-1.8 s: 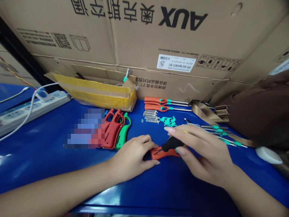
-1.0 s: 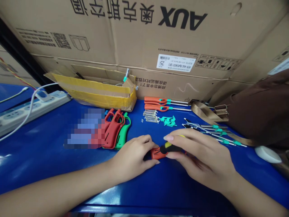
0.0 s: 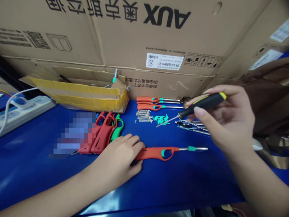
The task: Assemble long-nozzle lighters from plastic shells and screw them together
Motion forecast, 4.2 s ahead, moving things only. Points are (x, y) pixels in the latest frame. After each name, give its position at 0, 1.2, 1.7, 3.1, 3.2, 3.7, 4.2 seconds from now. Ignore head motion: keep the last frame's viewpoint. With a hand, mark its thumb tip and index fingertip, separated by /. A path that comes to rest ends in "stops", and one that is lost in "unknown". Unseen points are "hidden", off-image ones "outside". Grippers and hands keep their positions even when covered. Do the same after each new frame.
orange long-nozzle lighter: (163, 153) (153, 128) (158, 134) (157, 107) (155, 106) (153, 106) (152, 106)
black and yellow screwdriver: (199, 107) (186, 114) stops
left hand: (140, 158)/(143, 152) (140, 135)/(141, 127) (150, 137)/(146, 145) (140, 143)/(142, 133) (141, 145)/(143, 140) (141, 147)/(142, 143) (127, 130)/(125, 125)
right hand: (192, 112)/(204, 98) (178, 125)/(174, 122) (169, 134)/(166, 132) (167, 108)/(167, 107) (165, 107)/(165, 105) (162, 106)/(161, 105) (162, 105)/(158, 100)

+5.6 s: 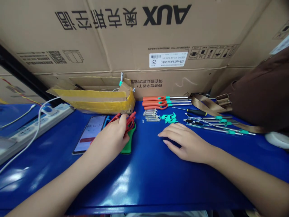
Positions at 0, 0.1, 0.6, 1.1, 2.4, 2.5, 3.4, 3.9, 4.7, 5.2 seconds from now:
red plastic shell half: (129, 124) (131, 125) (158, 152) (161, 143) (155, 142) (155, 141) (159, 139) (160, 136) (158, 134) (158, 134)
red plastic shell half: (128, 121) (130, 122) (157, 148) (160, 140) (171, 160) (172, 156) (162, 155) (163, 149) stops
metal nozzle tube with wires and igniter: hidden hidden hidden hidden hidden hidden hidden hidden (210, 128) (198, 108)
left hand: (124, 132)/(127, 121) (127, 133)/(132, 120) (158, 158)/(164, 138) (153, 151)/(159, 132) (153, 147)/(154, 139) (152, 146)/(153, 137) (155, 153)/(158, 150) (153, 146)/(154, 147) (154, 147)/(155, 144) (155, 150)/(155, 144)
right hand: (166, 142)/(158, 139) (166, 142)/(158, 139) (165, 155)/(160, 143) (172, 144)/(174, 138) (177, 155)/(174, 152) (179, 153)/(175, 153) (171, 144)/(170, 143) (186, 126)/(185, 126) (196, 123)/(193, 125) (199, 110)/(194, 108)

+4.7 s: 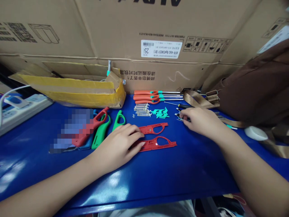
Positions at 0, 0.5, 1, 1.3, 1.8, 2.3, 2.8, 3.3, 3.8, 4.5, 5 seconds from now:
metal nozzle tube with wires and igniter: (199, 124) (189, 103) (174, 130) (184, 130) (180, 132) (171, 142) stops
left hand: (143, 143)/(145, 140) (144, 146)/(145, 139) (144, 150)/(143, 144) (143, 150)/(141, 142) (143, 147)/(143, 141) (145, 148)/(144, 141) (146, 147)/(144, 140) (145, 149)/(144, 140) (144, 148)/(144, 137) (145, 147)/(152, 138) (145, 146)/(151, 137)
right hand: (186, 118)/(183, 120) (190, 105)/(185, 103) (167, 129)/(163, 128) (183, 132)/(177, 129) (178, 133)/(177, 134) (176, 142)/(175, 144) (175, 140)/(176, 145) (174, 141)/(178, 145) (168, 144)/(167, 144) (167, 144)/(169, 147) (166, 144)/(165, 148)

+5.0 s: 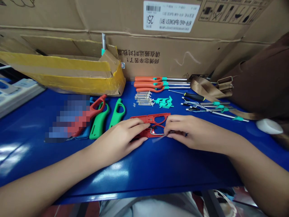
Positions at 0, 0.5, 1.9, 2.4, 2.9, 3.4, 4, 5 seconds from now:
metal nozzle tube with wires and igniter: (175, 133) (176, 132) (182, 137) (183, 137) (178, 137) (179, 136) (177, 137) (173, 136)
teal plastic trigger: hidden hidden (172, 111) (175, 111) (170, 121) (159, 134) stops
left hand: (146, 138)/(152, 127) (146, 138)/(153, 128) (146, 138)/(153, 132) (146, 137)/(153, 130) (146, 138)/(153, 128) (151, 139)/(151, 136) (151, 137)/(150, 140) (146, 133)/(148, 133)
right hand: (170, 135)/(168, 140) (174, 132)/(177, 134) (175, 112)/(172, 110) (177, 115)/(178, 114) (169, 128)/(167, 122) (159, 139)/(161, 137) (160, 138)/(160, 137) (166, 135)/(169, 139)

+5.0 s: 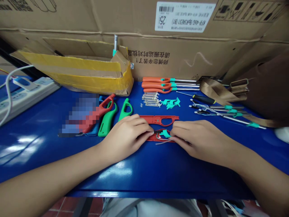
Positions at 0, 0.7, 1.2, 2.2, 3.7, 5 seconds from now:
metal nozzle tube with wires and igniter: (181, 139) (174, 140) (171, 140) stops
left hand: (153, 134)/(154, 134) (153, 135)/(153, 137) (153, 135)/(155, 136) (154, 135)/(155, 135) (155, 137)/(159, 138) (156, 137)/(159, 137)

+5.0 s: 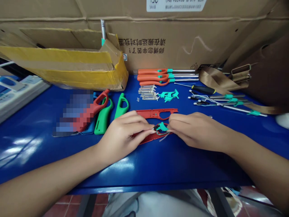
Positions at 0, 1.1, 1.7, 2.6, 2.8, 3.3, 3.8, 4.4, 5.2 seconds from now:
red plastic shell half: (152, 137) (152, 137) (156, 134) stops
metal nozzle tube with wires and igniter: (169, 131) (169, 132) (172, 132) (172, 131) (171, 132) (180, 129) (182, 130) (181, 129) (175, 134)
teal plastic trigger: (162, 127) (163, 128) (164, 128) (163, 128) (163, 129) (164, 130) (165, 132) (165, 133) (161, 130)
left hand: (153, 132)/(157, 131) (154, 134)/(157, 131) (156, 139)/(160, 129) (154, 139)/(156, 130) (153, 139)/(157, 131) (155, 140)/(159, 131) (156, 143)/(160, 135) (155, 142)/(165, 130) (152, 140)/(161, 133)
right hand: (173, 127)/(174, 134) (171, 133)/(175, 135) (172, 131)/(177, 135) (175, 130)/(174, 136) (175, 131)/(174, 137) (172, 131)/(170, 134) (173, 133)/(165, 135) (167, 131)/(170, 127) (168, 136)/(165, 137)

